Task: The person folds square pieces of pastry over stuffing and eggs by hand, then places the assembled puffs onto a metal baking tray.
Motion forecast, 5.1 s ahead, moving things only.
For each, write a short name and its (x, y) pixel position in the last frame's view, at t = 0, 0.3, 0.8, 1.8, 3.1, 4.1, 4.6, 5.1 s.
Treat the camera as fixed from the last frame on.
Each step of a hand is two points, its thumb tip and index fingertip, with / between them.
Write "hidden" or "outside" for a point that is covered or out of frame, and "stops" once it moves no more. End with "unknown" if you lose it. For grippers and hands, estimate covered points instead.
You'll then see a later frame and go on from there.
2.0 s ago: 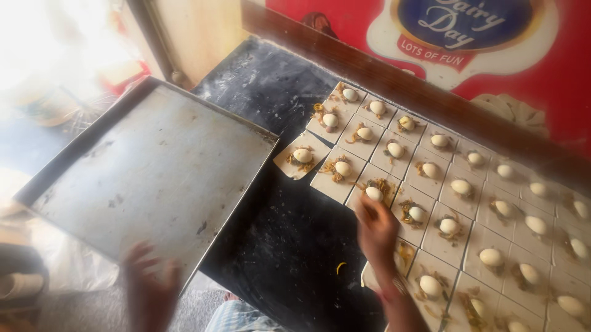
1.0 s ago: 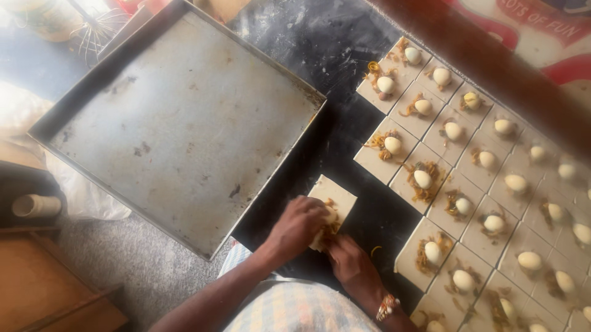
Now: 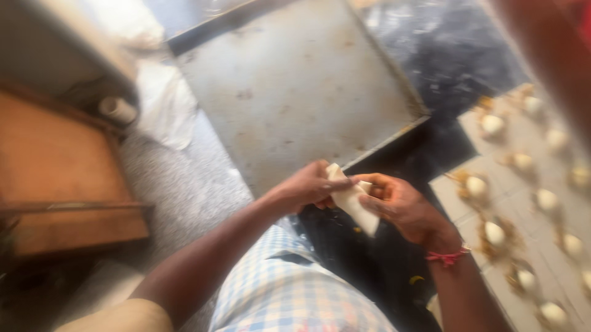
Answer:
egg-filled pastry square: (355, 200) (256, 169) (257, 174) stops
egg-filled pastry square: (474, 189) (474, 189) (471, 182) (405, 227) (264, 159) (282, 160) stops
egg-filled pastry square: (493, 234) (493, 234) (493, 234) (493, 234) (493, 234) (431, 244) (434, 247) (354, 184)
left hand: (353, 177)/(337, 181) (209, 144)/(196, 142) (298, 186)/(301, 179) (395, 246)/(408, 224) (247, 147)/(243, 139) (429, 247)/(438, 241) (434, 261)/(437, 244) (348, 139)/(325, 134)
right hand: (359, 195)/(351, 183) (258, 166)/(259, 157) (448, 207)/(453, 211) (402, 215)/(409, 210) (357, 189)/(366, 183) (438, 258)/(438, 254) (438, 237)/(448, 238) (370, 182)/(357, 178)

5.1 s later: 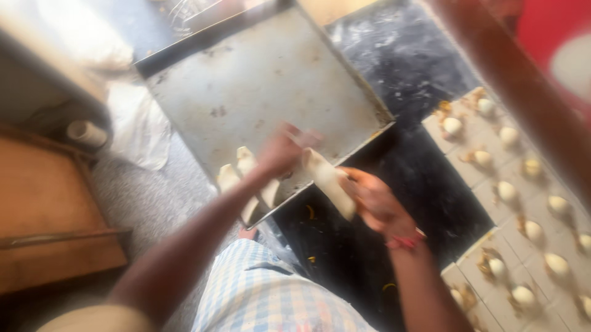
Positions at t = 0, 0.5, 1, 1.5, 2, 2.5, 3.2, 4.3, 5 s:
metal baking tray: (266, 109) (252, 101) (256, 81) (268, 90) (267, 105) stops
egg-filled pastry square: (329, 183) (281, 151) stops
egg-filled pastry square: (458, 297) (458, 297) (458, 297) (436, 265) (416, 286) (388, 296) (391, 271) (303, 143) (303, 143)
left hand: (317, 139)/(296, 136) (187, 131)/(184, 145) (192, 115)/(185, 124) (208, 136)/(183, 131) (360, 294)/(363, 287) (385, 305)/(394, 291) (392, 266)/(374, 269) outside outside
right hand: (341, 178)/(330, 176) (336, 160)/(348, 151) (285, 235)/(295, 209) (433, 290)/(432, 279) (401, 313)/(402, 308) (400, 310)/(399, 310) (398, 262)/(393, 264) (428, 308)/(427, 296) outside

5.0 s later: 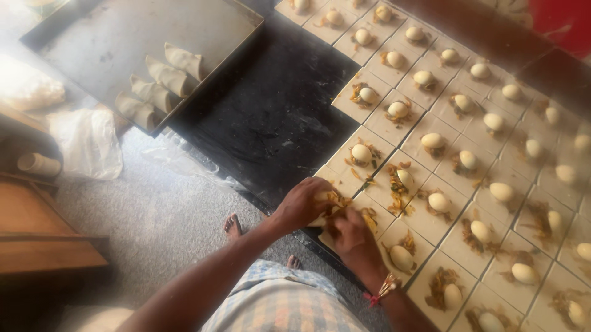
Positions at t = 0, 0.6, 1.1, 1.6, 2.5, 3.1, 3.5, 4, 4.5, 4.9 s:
egg-filled pastry square: (331, 207) (324, 185) (265, 123) (203, 53) (186, 47) stops
egg-filled pastry square: (367, 224) (367, 224) (367, 224) (357, 222) (341, 217) (337, 212) (342, 188) (229, 58) (202, 37) (202, 37)
left hand: (331, 200)/(330, 191) (323, 200)/(324, 180) (249, 92)/(256, 119) (161, 122)/(170, 128) (341, 224)/(349, 207) (333, 229)/(339, 207) (340, 184)/(332, 198) (201, 109)/(201, 113) (200, 116)/(199, 116) (306, 178)/(285, 155)
right hand: (331, 225)/(328, 218) (322, 178)/(325, 163) (259, 105)/(259, 114) (201, 41)/(210, 32) (337, 250)/(336, 243) (336, 200)/(346, 194) (336, 173)/(339, 178) (227, 43)/(225, 45) (225, 29)/(234, 28) (371, 170)/(372, 164)

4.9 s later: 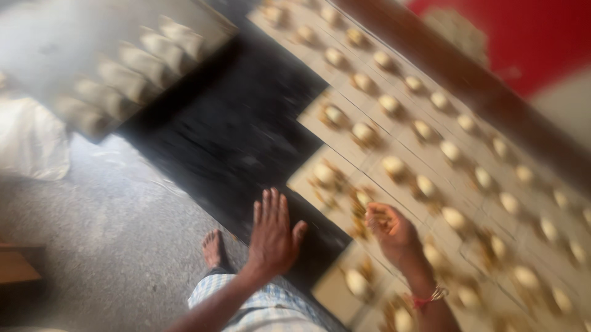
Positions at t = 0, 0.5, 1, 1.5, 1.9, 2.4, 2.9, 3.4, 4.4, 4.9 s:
egg-filled pastry square: (356, 282) (343, 296) (348, 283) (357, 287) (350, 235) (218, 40) (211, 33) stops
egg-filled pastry square: (402, 318) (402, 318) (402, 318) (402, 318) (402, 318) (402, 318) (402, 318) (402, 318) (377, 304) (377, 296)
left hand: (302, 223)/(279, 196) outside (364, 317)/(359, 293) (365, 316)/(363, 291) (342, 224)/(336, 240) (226, 181)/(223, 188) (213, 173)/(209, 182) outside/(358, 319) (377, 331)/(378, 302) (381, 313)/(371, 294)
right hand: (368, 218)/(368, 210) (368, 327)/(368, 307) (363, 293)/(365, 293) (356, 283)/(361, 271) (350, 237)/(339, 231) (222, 30)/(220, 33) (268, 73)/(276, 78) (408, 271)/(404, 262) (387, 294)/(388, 296) (374, 281)/(379, 280)

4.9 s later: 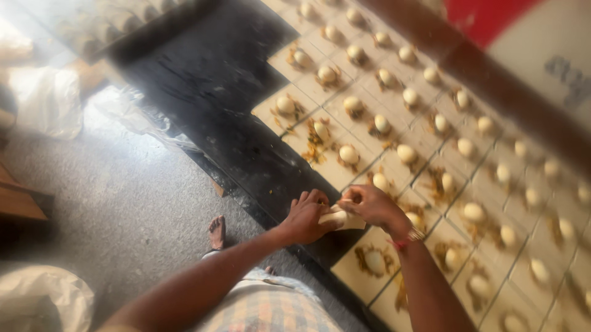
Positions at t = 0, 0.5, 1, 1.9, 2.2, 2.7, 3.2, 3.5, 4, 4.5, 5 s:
egg-filled pastry square: (341, 217) (289, 131) (59, 14) (55, 21) stops
egg-filled pastry square: outside outside outside outside outside outside (249, 49) (249, 48) (253, 51) (217, 30) (74, 8)
left hand: (340, 225)/(333, 212) (234, 87)/(244, 107) (28, 63)/(37, 71) (213, 91)/(214, 88) (219, 93)/(217, 91) (211, 87)/(210, 84) (240, 48)/(246, 29) (235, 40)/(239, 27) (236, 44)/(242, 30) outside/(205, 19) outside
right hand: (339, 204)/(346, 205) (288, 111)/(280, 115) outside/(52, 1) outside outside outside (228, 57)/(229, 51) (237, 55)/(236, 58) (249, 34)/(258, 24) outside/(208, 5) outside

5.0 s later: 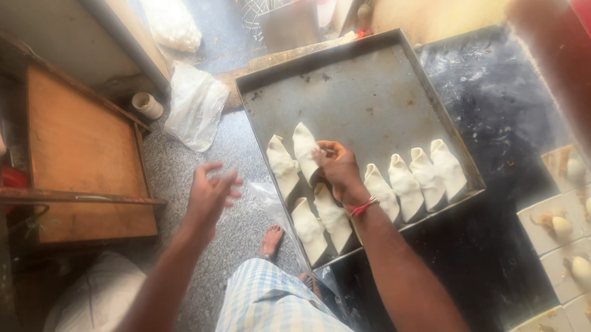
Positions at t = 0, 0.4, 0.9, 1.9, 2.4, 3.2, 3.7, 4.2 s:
egg-filled pastry square: (560, 226) (560, 226) (537, 243) (464, 301) (368, 180) (340, 151) stops
egg-filled pastry square: (573, 168) (573, 168) (573, 168) (573, 168) (573, 168) (577, 165) (526, 224) (442, 307)
left hand: (235, 174)/(221, 166) (262, 193)/(258, 185) (442, 295)/(443, 288) (469, 315)/(464, 297) (351, 153)/(332, 146) (338, 199)/(335, 192) (454, 270)/(452, 263) (451, 329)/(456, 306)
right hand: (313, 151)/(318, 143) (468, 216)/(476, 212) (525, 263)/(525, 262) (473, 291)/(477, 292) (387, 183)/(377, 175) (578, 188)/(585, 187) (529, 255)/(532, 249) (467, 318)/(462, 315)

